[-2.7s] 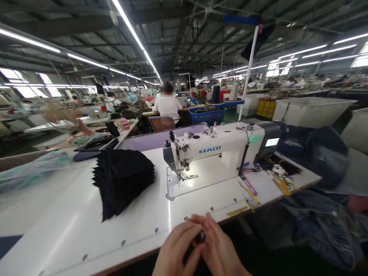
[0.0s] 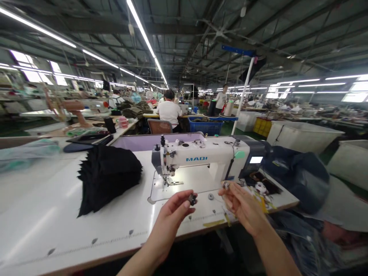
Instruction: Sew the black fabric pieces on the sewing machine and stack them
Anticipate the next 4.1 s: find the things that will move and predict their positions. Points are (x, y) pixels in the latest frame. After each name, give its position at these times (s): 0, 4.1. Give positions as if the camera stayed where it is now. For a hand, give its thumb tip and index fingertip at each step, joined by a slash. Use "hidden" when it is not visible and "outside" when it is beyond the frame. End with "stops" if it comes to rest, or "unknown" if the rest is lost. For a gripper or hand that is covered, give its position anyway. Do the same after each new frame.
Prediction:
dark metal bobbin case: (193, 200) (190, 232)
bobbin wound with thread: (226, 186) (191, 232)
left hand: (191, 201)/(192, 193) (206, 257)/(210, 212)
right hand: (230, 184)/(221, 186) (245, 247)/(241, 259)

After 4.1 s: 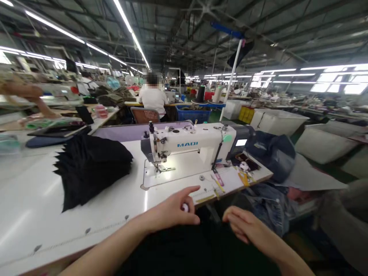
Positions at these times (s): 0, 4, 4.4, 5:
dark metal bobbin case: (185, 208) hidden hidden (163, 189)
right hand: (232, 211)/(229, 222) (191, 125)/(188, 122) (188, 130)/(180, 124) (200, 135)/(199, 129)

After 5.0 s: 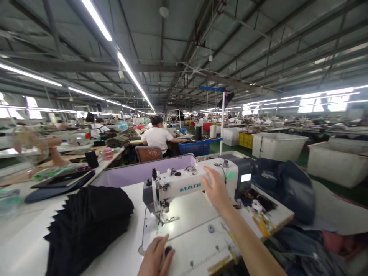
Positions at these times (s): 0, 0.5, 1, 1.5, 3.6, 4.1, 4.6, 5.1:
left hand: (170, 249)/(170, 236) (201, 221)/(203, 217) (208, 184)/(211, 189) (186, 178)/(187, 179) (178, 175)/(181, 173) unknown
right hand: (204, 177)/(203, 169) (221, 189)/(220, 190) (216, 201)/(213, 201) (203, 171)/(202, 174) (189, 170)/(192, 166) unknown

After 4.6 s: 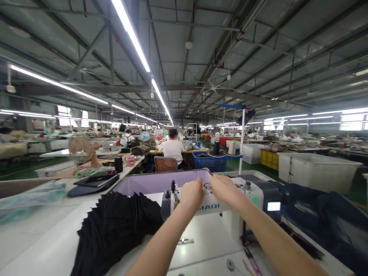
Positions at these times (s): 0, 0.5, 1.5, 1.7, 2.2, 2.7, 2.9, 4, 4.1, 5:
left hand: (196, 186)/(199, 186) (197, 184)/(199, 183) (199, 183)/(200, 184) (199, 183)/(201, 184) (199, 184)/(201, 183) (200, 186)/(202, 186) (202, 187)/(203, 185) (200, 188)/(202, 187) (201, 188)/(203, 187) outside

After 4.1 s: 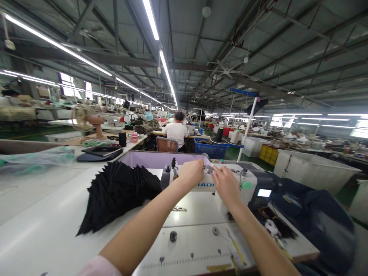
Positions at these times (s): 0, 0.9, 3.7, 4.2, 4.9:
dark metal bobbin case: (173, 236) (173, 236) hidden (200, 233) (201, 246)
left hand: (200, 167)/(201, 167) outside unknown
right hand: (214, 174)/(211, 168) (230, 232)/(225, 225) (288, 223)/(285, 225) (267, 230)/(263, 225) (206, 249)/(203, 242)

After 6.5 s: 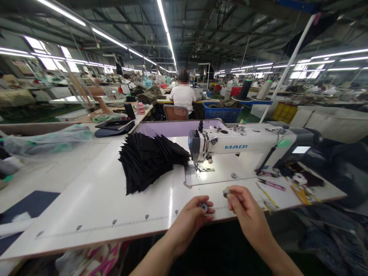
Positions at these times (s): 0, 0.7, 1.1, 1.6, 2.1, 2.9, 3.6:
dark metal bobbin case: (204, 207) (220, 206) (221, 207) (218, 209) (225, 221) (219, 213) (215, 207)
bobbin wound with thread: (226, 193) (227, 203) (222, 207) (216, 209) (224, 221) hidden hidden
left hand: (211, 210)/(211, 199) (223, 209)/(219, 197) (223, 207)/(221, 198) (221, 209)/(219, 201) (228, 219)/(226, 211) (216, 212)/(224, 202) (214, 209)/(216, 200)
right hand: (228, 196)/(226, 194) (232, 209)/(229, 203) (230, 219)/(223, 210) (227, 217)/(225, 213) (231, 207)/(231, 214) (230, 201)/(214, 200) (221, 210)/(215, 201)

